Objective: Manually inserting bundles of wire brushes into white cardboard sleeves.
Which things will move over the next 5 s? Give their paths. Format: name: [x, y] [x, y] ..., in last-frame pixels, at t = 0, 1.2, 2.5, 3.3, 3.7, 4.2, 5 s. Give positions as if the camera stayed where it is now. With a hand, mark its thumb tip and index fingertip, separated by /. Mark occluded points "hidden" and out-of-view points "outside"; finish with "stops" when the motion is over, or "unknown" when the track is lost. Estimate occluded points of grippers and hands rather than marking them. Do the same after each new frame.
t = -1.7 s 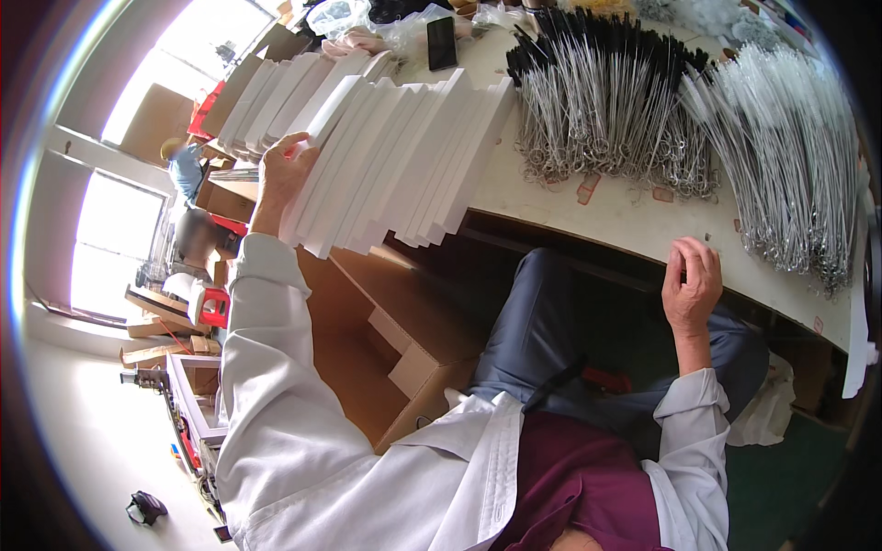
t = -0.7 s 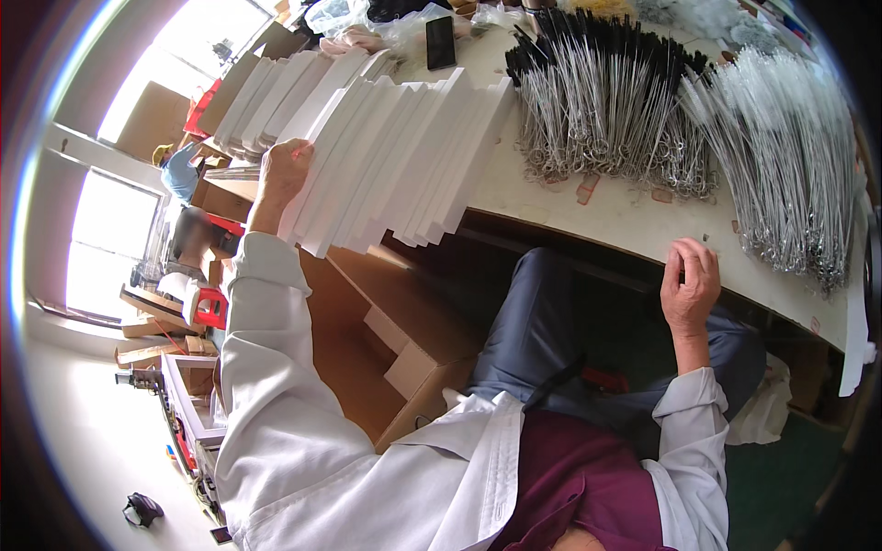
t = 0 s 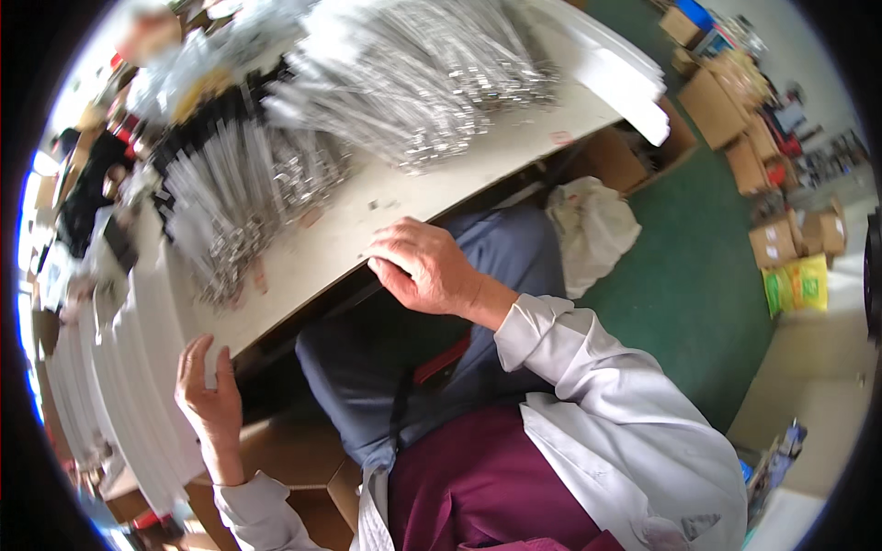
white cardboard sleeve box: hidden [594, 82] [624, 211] [350, 341] [343, 345] [345, 360] [341, 365]
left hand: [216, 354]/[206, 340] [263, 290]/[262, 287] [265, 293]/[264, 289] [417, 341]/[411, 283] [380, 338]/[363, 291] [389, 337]/[373, 299] [388, 353]/[373, 311]
right hand: [377, 258]/[372, 252] [637, 132]/[646, 111] [613, 256]/[614, 238] [457, 333]/[424, 293] [458, 312]/[455, 273] [425, 331]/[428, 289] [420, 312]/[418, 314]

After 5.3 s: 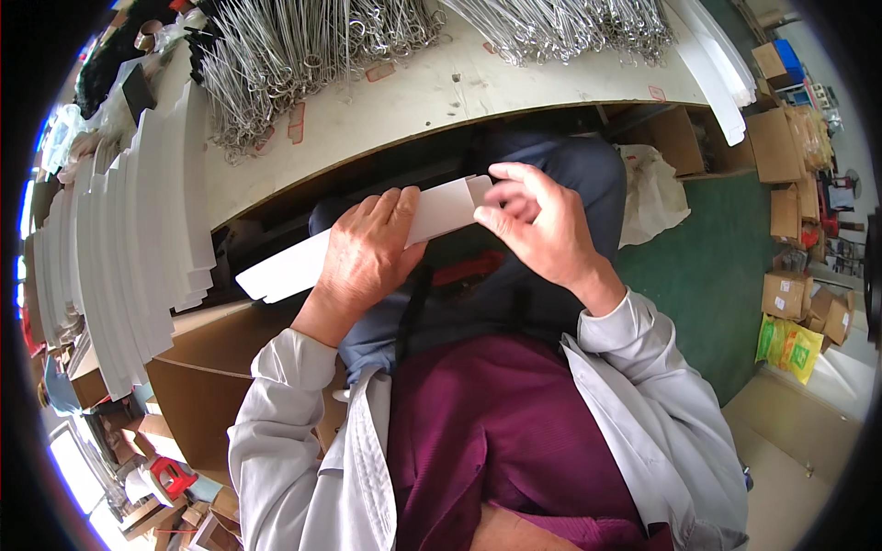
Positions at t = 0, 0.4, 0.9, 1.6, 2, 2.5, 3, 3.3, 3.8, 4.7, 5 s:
white cardboard sleeve box: [361, 240] [367, 242] [391, 223] [363, 142] [363, 121] [366, 136] [379, 133] [360, 208] [395, 220] [414, 250] [417, 258]
left hand: [416, 245]/[417, 189] [431, 243]/[433, 188] [415, 245]/[409, 188] [362, 174]/[343, 118] [369, 141]/[343, 104] [381, 166]/[353, 116] [303, 199]/[283, 157] [357, 247]/[333, 190] [402, 265]/[371, 226] [444, 273]/[404, 215] [434, 274]/[412, 230]
right hand: [479, 221]/[484, 180] [462, 234]/[443, 182] [453, 230]/[436, 174] [437, 145]/[423, 96] [428, 117]/[410, 82] [397, 168]/[383, 109] [463, 133]/[455, 85] [459, 156]/[434, 133] [443, 211]/[446, 174] [428, 247]/[430, 254] [425, 261]/[431, 260]

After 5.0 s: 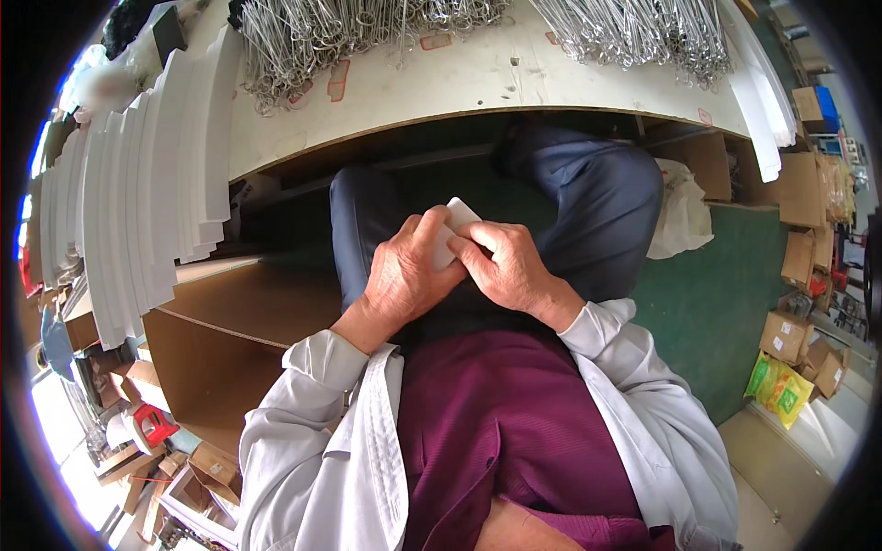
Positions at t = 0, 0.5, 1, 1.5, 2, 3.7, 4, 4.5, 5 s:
white cardboard sleeve box: [445, 237] [442, 248] [442, 250] [446, 254] [439, 250] [225, 154] [235, 115] [232, 127] [232, 127]
left hand: [459, 257]/[445, 208] [464, 254]/[444, 220] [467, 261]/[433, 209] [465, 261]/[440, 227] [460, 259]/[432, 221] [245, 127]/[225, 148] [255, 70]/[225, 101] [298, 87]/[288, 73] [293, 68]/[290, 71]
right hand: [454, 242]/[459, 242] [454, 241]/[455, 216] [448, 235]/[449, 231] [455, 231]/[460, 239] [453, 239]/[448, 228] [505, 103]/[506, 94] [503, 80]/[502, 75] stops

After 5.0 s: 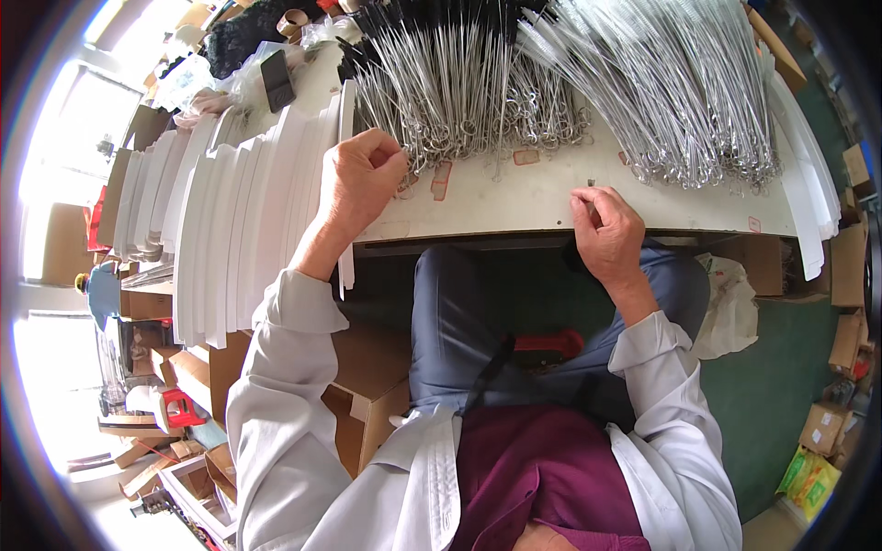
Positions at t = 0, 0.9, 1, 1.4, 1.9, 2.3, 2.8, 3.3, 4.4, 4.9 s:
bunch of black-bristled wire brushes: [384, 113] [351, 65] [347, 53] [316, 36] [314, 45] [475, 139] [587, 194] [646, 176] [723, 215] [710, 172]
bunch of white-bristled wire brushes: hidden hidden hidden hidden hidden hidden hidden hidden [592, 99] [602, 58]
left hand: [401, 160]/[398, 161] [325, 63]/[327, 61] [316, 47]/[320, 44] [233, 22]/[250, 10] [120, 113]/[139, 80] [293, 199]/[306, 200] [438, 260]/[439, 267] [523, 271]/[520, 270] [645, 164]/[636, 155] [646, 114]/[639, 107]
right hand: [578, 199]/[579, 195] [533, 191]/[536, 172] [490, 182]/[493, 144] [389, 168]/[388, 128] [393, 199]/[396, 158] [528, 179]/[470, 134] [615, 174]/[567, 149] [650, 174]/[615, 160] [718, 234]/[696, 222] [710, 180]/[683, 184]

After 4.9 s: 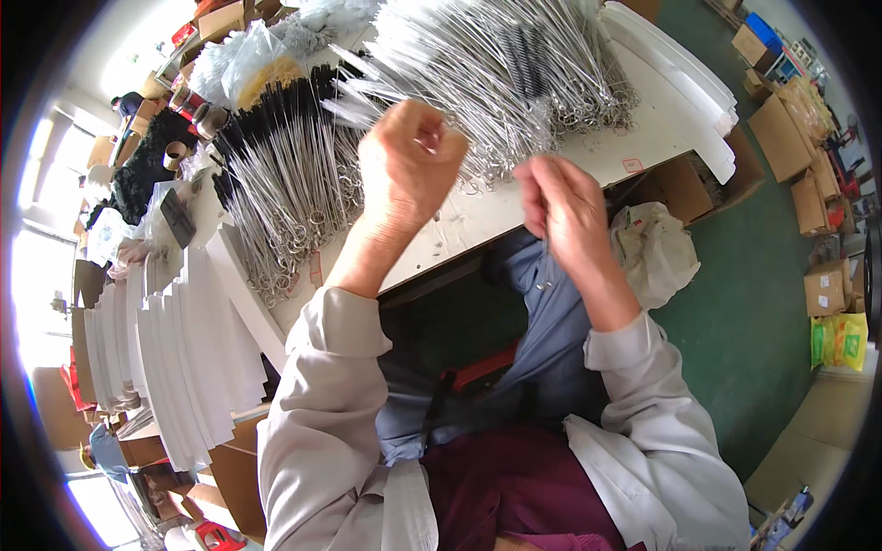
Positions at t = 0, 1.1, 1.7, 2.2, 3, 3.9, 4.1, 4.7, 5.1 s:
white cardboard sleeve box: [251, 306] [251, 306] [251, 306] [251, 306] [252, 321] [243, 339] [289, 332] [299, 341] [347, 349]
bunch of black-bristled wire brushes: [536, 149] [403, 115] [395, 281] [417, 295] [431, 308] [397, 363] [414, 342] hidden hidden
bunch of white-bristled wire brushes: [382, 106] [234, 192] [386, 305] [416, 298] [430, 312] [403, 368] [418, 347] [425, 339] [437, 343]
left hand: [445, 132]/[436, 130] [96, 145]/[135, 126] [274, 249]/[277, 252] [358, 318]/[354, 310] [283, 353]/[266, 349] [271, 334]/[287, 313] [323, 328]/[346, 317] [327, 328]/[364, 308] [440, 409]/[428, 383]
right hand: [538, 156]/[514, 176] [407, 116]/[395, 140] [420, 297]/[412, 326] [446, 317]/[442, 322] [464, 325]/[468, 333] [441, 372]/[456, 385] [414, 360]/[430, 368] [410, 319]/[428, 316] [429, 311]/[464, 319]

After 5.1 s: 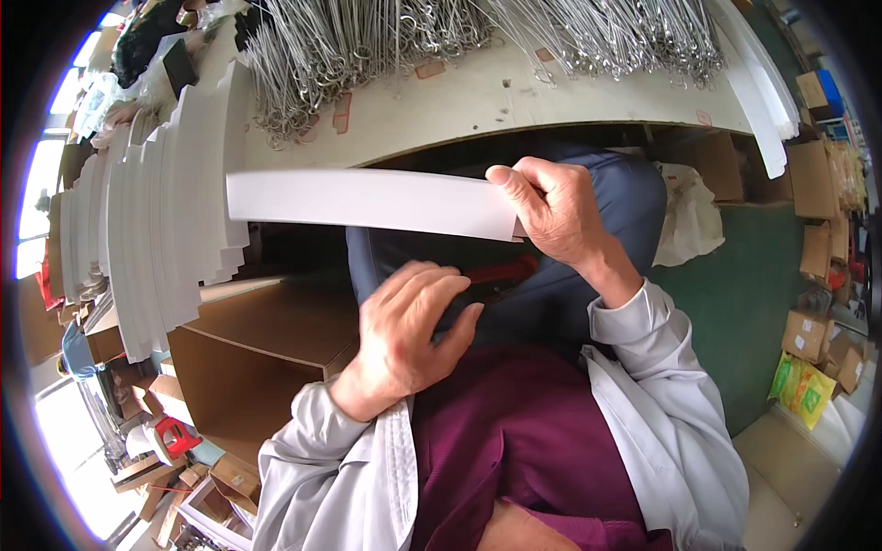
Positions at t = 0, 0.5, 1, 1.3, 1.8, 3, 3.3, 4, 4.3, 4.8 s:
white cardboard sleeve box: [375, 200] [409, 272] [448, 253] [434, 251] [411, 269] [396, 282] [414, 280] [412, 266] [420, 268] [401, 224]
left hand: [470, 299]/[466, 263] [449, 269]/[440, 219] [463, 277]/[443, 229] [465, 276]/[441, 225] [492, 274]/[471, 210] [469, 271]/[442, 238] [472, 278]/[448, 241] [461, 271]/[433, 235] [463, 274]/[440, 240] [401, 286]/[372, 240]
right hand: [487, 177]/[517, 200] [505, 190]/[505, 200] [476, 233]/[470, 217] [483, 241]/[465, 225] [514, 224]/[497, 199] [459, 242]/[461, 240] [465, 242]/[468, 248] [447, 268]/[446, 235] [455, 265]/[450, 240] [500, 171]/[492, 155]

